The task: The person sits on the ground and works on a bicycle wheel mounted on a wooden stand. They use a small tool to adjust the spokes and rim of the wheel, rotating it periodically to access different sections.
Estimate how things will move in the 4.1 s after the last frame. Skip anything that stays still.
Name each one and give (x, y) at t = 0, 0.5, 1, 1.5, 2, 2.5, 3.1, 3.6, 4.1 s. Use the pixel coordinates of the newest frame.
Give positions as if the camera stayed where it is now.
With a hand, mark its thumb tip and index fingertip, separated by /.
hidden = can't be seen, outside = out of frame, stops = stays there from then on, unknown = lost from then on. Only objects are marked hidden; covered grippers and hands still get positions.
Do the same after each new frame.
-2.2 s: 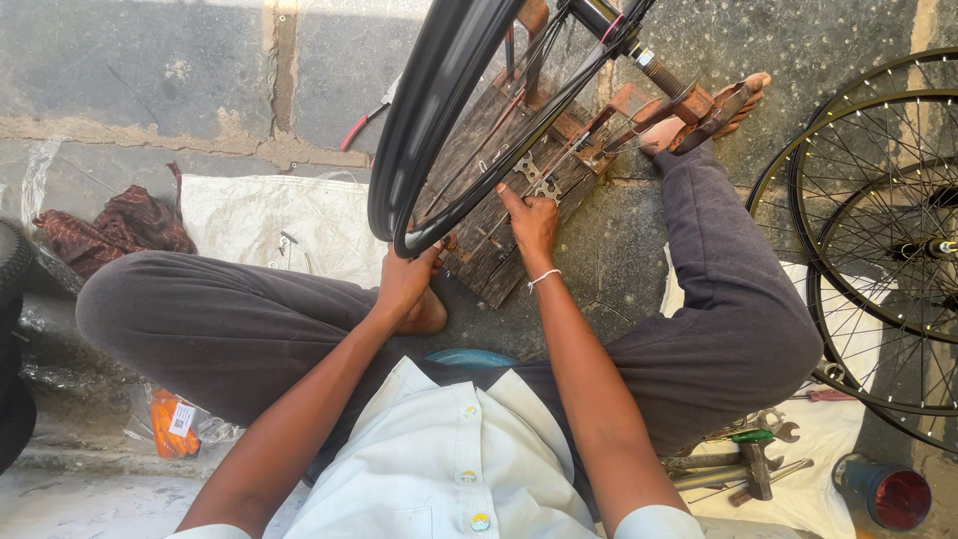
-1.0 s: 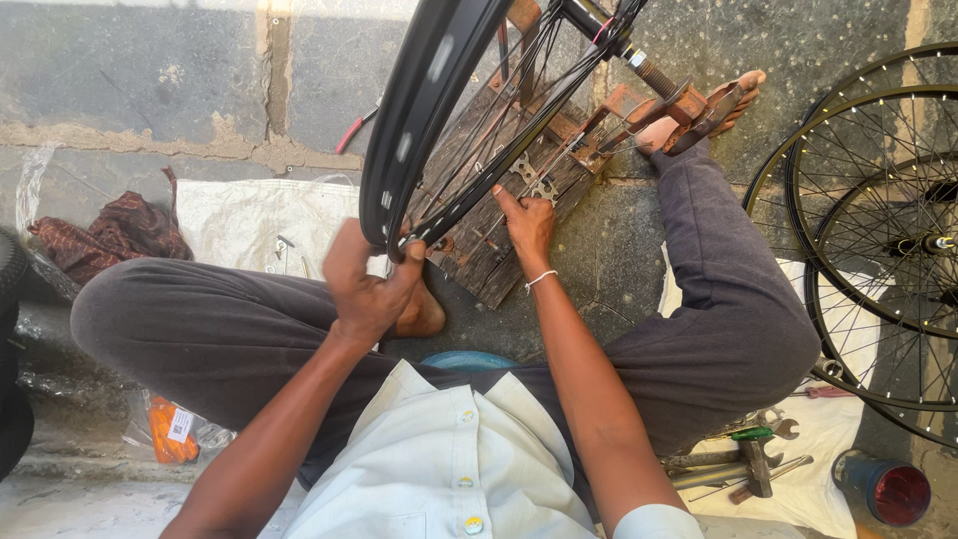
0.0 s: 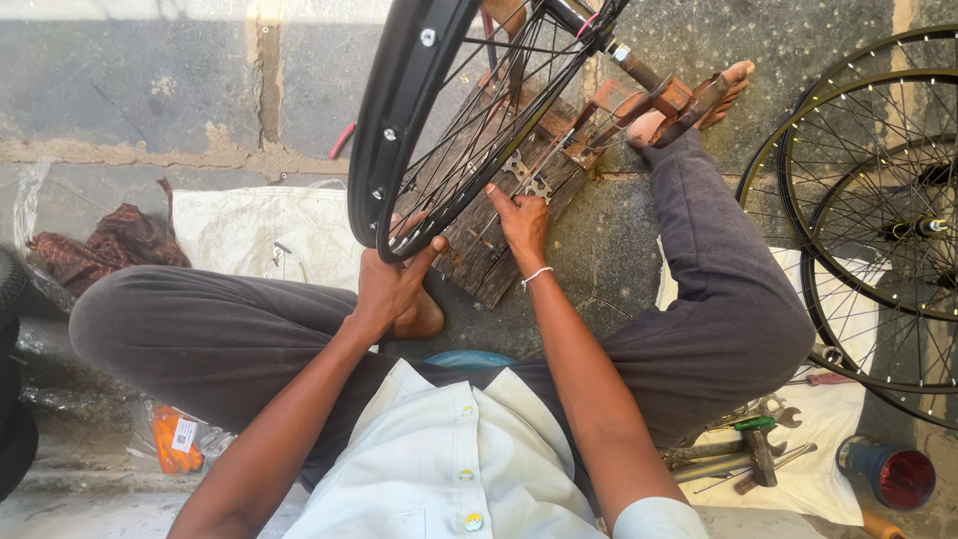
black spoked bicycle wheel: (491, 93) (498, 77) (551, 27) (580, 30) (556, 33) (565, 26) (570, 21) (529, 51) (485, 78)
small round metal spoke wrench: hidden (421, 236) (422, 138) (462, 111) (438, 140) (432, 139) (433, 147) outside (492, 205)
left hand: (440, 245)/(424, 221) (380, 252)/(388, 239) (375, 149)/(378, 135) (422, 119)/(431, 100) (374, 170)/(372, 135) (382, 163)/(377, 143) (376, 160)/(391, 153) outside (352, 219)/(364, 224)
right hand: (490, 188)/(513, 223) (431, 257)/(431, 222) (421, 176)/(392, 96) (432, 152)/(463, 113) (445, 172)/(438, 102) (416, 189)/(407, 109) (425, 130)/(448, 107) (527, 20)/(537, 18) (488, 223)/(494, 205)

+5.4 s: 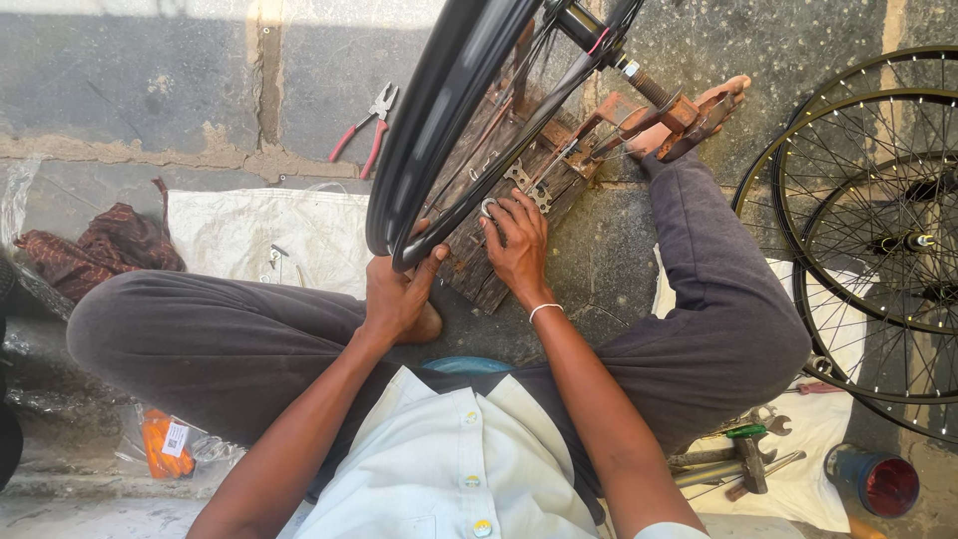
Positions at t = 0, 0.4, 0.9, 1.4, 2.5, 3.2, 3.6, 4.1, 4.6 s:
black spoked bicycle wheel: (501, 97) (501, 96) (513, 76) (579, 57) (583, 37) (635, 8) (637, 3) (575, 1) (584, 7)
small round metal spoke wrench: (489, 208) (489, 207) (426, 224) (455, 179) (541, 274) (492, 253) (464, 249) (428, 259) (431, 257)
left hand: (444, 251)/(431, 228) (435, 251)/(424, 230) (385, 260)/(392, 237) (418, 179)/(413, 142) (469, 166)/(459, 172) (477, 162)/(448, 181) stops
right hand: (485, 221)/(491, 207) (485, 220)/(491, 206) (434, 242)/(417, 219) (436, 144)/(462, 136) (541, 283)/(540, 285) (489, 263)/(495, 262) (459, 259)/(461, 256) (410, 244)/(415, 230) (412, 239)/(421, 237)

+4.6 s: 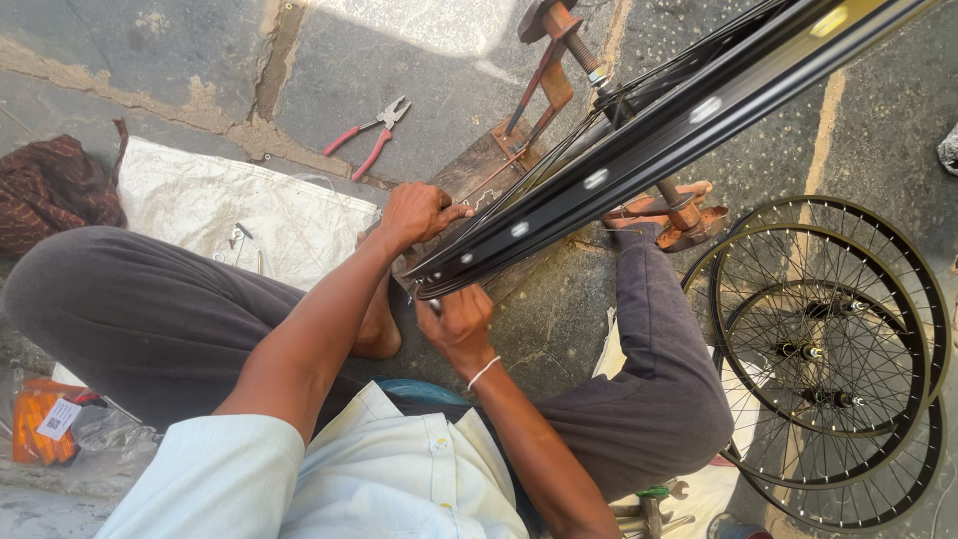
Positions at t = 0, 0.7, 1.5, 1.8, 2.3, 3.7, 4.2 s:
black spoked bicycle wheel: (636, 132) (629, 135) (603, 139) (585, 128) (646, 175) (683, 196) (656, 177)
small round metal spoke wrench: (434, 304) (444, 324) (438, 315) (498, 256) (521, 273) (560, 250) (745, 188)
left hand: (474, 212)/(439, 219) (468, 209)/(436, 213) (451, 201)/(440, 199) (407, 201)/(417, 207) (476, 283)/(469, 248) (512, 275)/(503, 248) (491, 278)/(483, 261)
right hand: (417, 282)/(429, 283) (412, 297)/(448, 328) (414, 301)/(439, 311) (488, 274)/(502, 255) (498, 288)/(514, 244) (555, 265)/(584, 225) (731, 190)/(733, 199)

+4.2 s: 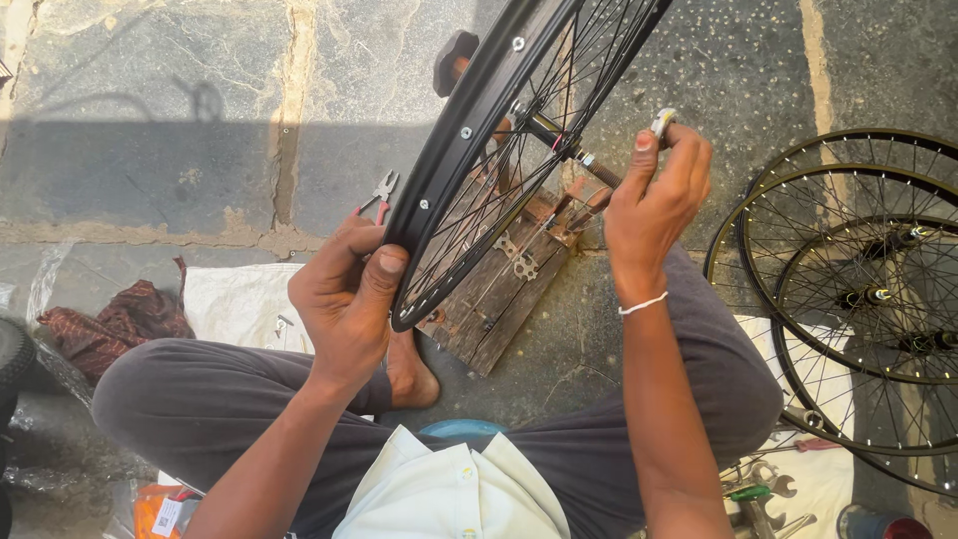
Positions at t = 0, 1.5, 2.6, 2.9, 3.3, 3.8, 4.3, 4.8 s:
small round metal spoke wrench: (662, 124) (661, 124) (665, 127) (664, 125) (665, 127) (669, 123) (681, 116) (680, 115)
left hand: (400, 256)/(405, 248) (402, 267)/(404, 251) (406, 326)/(392, 296) (415, 325)/(393, 291) (413, 324)/(396, 294) (413, 323)/(394, 292) (421, 315)/(403, 285) (420, 316)/(403, 284)
right hand: (646, 130)/(659, 139) (649, 131)/(660, 133) (653, 131)/(661, 136) (654, 129)/(660, 137) (652, 130)/(662, 137) (656, 129)/(664, 136) (667, 120)/(672, 129) (667, 119)/(670, 130)

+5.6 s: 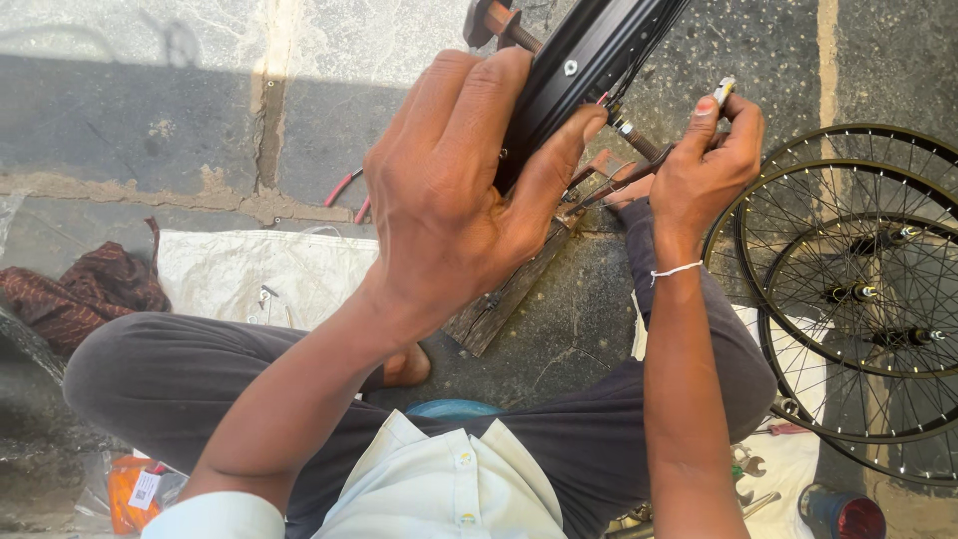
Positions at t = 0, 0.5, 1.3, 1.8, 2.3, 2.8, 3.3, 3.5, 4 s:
black spoked bicycle wheel: (561, 90) (531, 119) (570, 98) (604, 89) (606, 85) (574, 85) (575, 85) (579, 89) (567, 102)
small round metal spoke wrench: (723, 93) (708, 98) (532, 273) (503, 294) (455, 298) (426, 310) (424, 309) (429, 309) (493, 246)
left hand: (570, 140)/(512, 108) (382, 286)/(382, 279) (447, 218)/(450, 211) (462, 213)/(439, 218) (461, 213)/(439, 220) (460, 211)/(439, 217) (460, 212)/(438, 218) (461, 213)/(439, 217) (394, 180)/(403, 182)
right hand: (710, 97)/(714, 108) (693, 104)/(700, 112) (524, 281)/(523, 280) (502, 294)/(497, 302) (441, 305)/(455, 307) (397, 306)/(420, 298) (405, 293)/(411, 283) (410, 291)/(416, 285) (480, 267)/(487, 253)

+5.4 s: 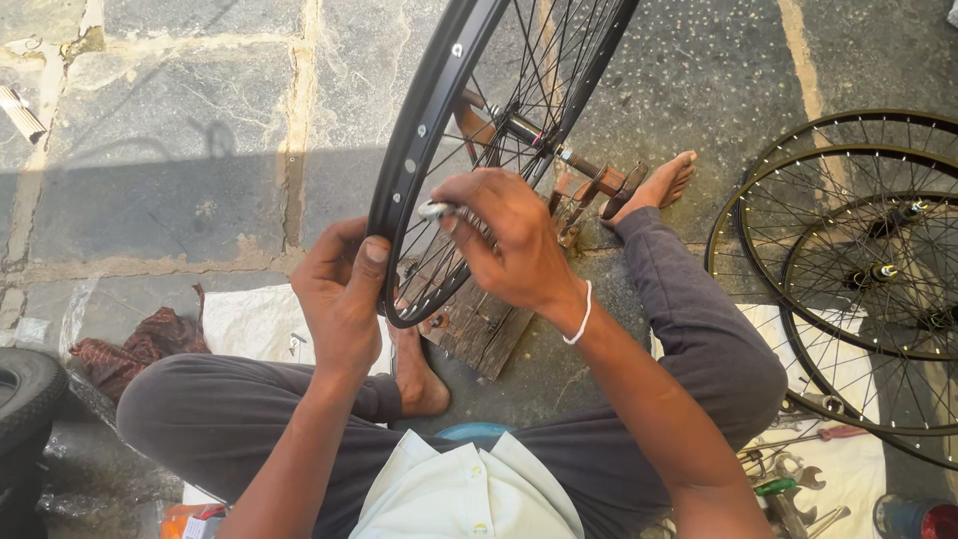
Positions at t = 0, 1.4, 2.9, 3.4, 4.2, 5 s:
black spoked bicycle wheel: (501, 135) (507, 143) (504, 177) (497, 172) (497, 158) (529, 139)
small round metal spoke wrench: (437, 211) (429, 225) (488, 275) (489, 277) (445, 288) (445, 236)
left hand: (381, 240)/(388, 224) (400, 219)/(401, 203) (430, 313)/(433, 310) (451, 309)/(443, 298) (400, 308)/(403, 293) (420, 234)/(418, 212)
right hand: (439, 224)/(438, 202) (421, 219)/(425, 197) (484, 289)/(488, 275) (485, 289)/(489, 277) (453, 308)/(455, 284) (437, 217)/(449, 200)

